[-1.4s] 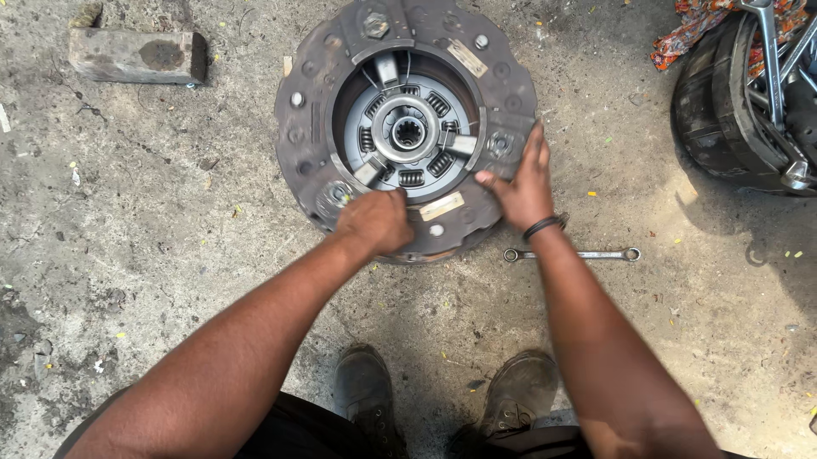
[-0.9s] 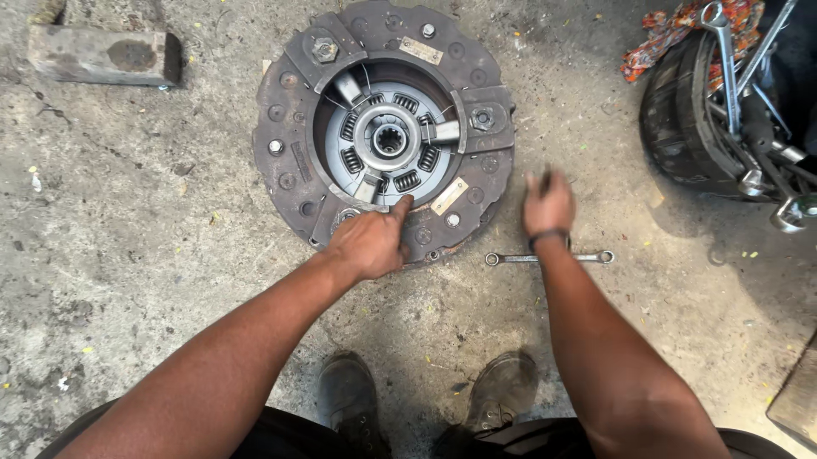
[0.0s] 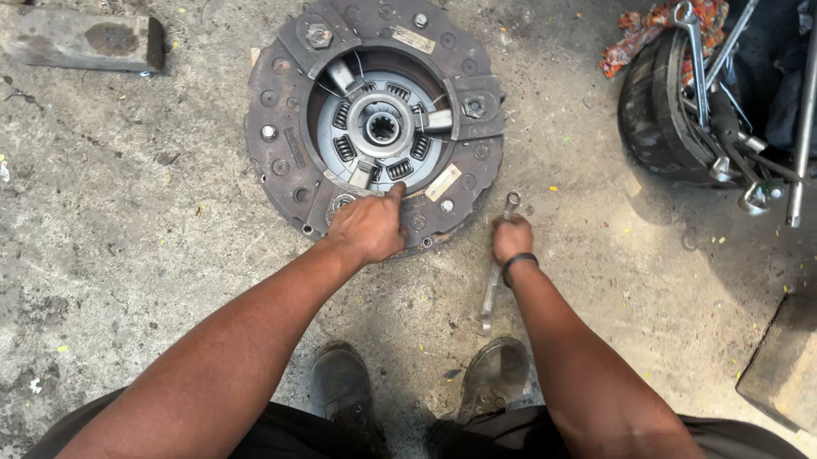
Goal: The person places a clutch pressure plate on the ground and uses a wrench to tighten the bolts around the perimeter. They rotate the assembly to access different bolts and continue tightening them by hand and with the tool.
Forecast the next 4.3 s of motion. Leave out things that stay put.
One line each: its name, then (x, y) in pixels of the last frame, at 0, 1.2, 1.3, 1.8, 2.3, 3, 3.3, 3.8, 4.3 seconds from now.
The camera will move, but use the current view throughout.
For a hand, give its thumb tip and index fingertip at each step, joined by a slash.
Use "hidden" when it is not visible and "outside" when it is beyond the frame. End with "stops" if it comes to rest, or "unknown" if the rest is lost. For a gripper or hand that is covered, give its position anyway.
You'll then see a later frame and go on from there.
double-ended ring wrench: (499, 261) (548, 227) (529, 235) (513, 251) (515, 269) stops
left hand: (400, 233)/(395, 183) (445, 238)/(461, 196) stops
right hand: (500, 219)/(500, 220) (506, 196)/(513, 215) (496, 201)/(499, 223) (482, 209)/(486, 223) (480, 240)/(485, 243) (478, 209)/(482, 201) (480, 203)/(488, 203) (478, 210)/(485, 206) (481, 214)/(488, 200)

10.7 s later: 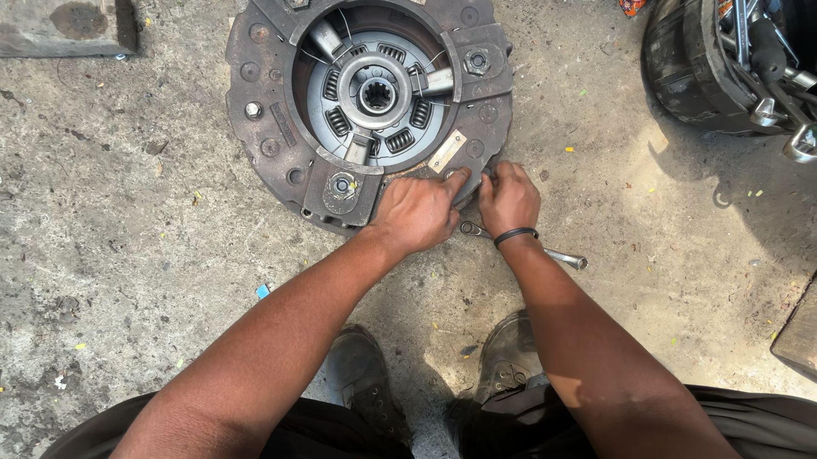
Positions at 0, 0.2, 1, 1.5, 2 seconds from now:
small dark bolt: (489, 173) (489, 174) (488, 173) (519, 158) (463, 134)
left hand: (450, 214)/(462, 168) (449, 213)/(461, 167) (448, 211)/(462, 167) (443, 210)/(462, 166) (458, 138)/(455, 127)
right hand: (485, 178)/(495, 176) (485, 184)/(493, 165) (484, 184)/(492, 170) (527, 151)/(529, 155) (474, 123)/(468, 130)

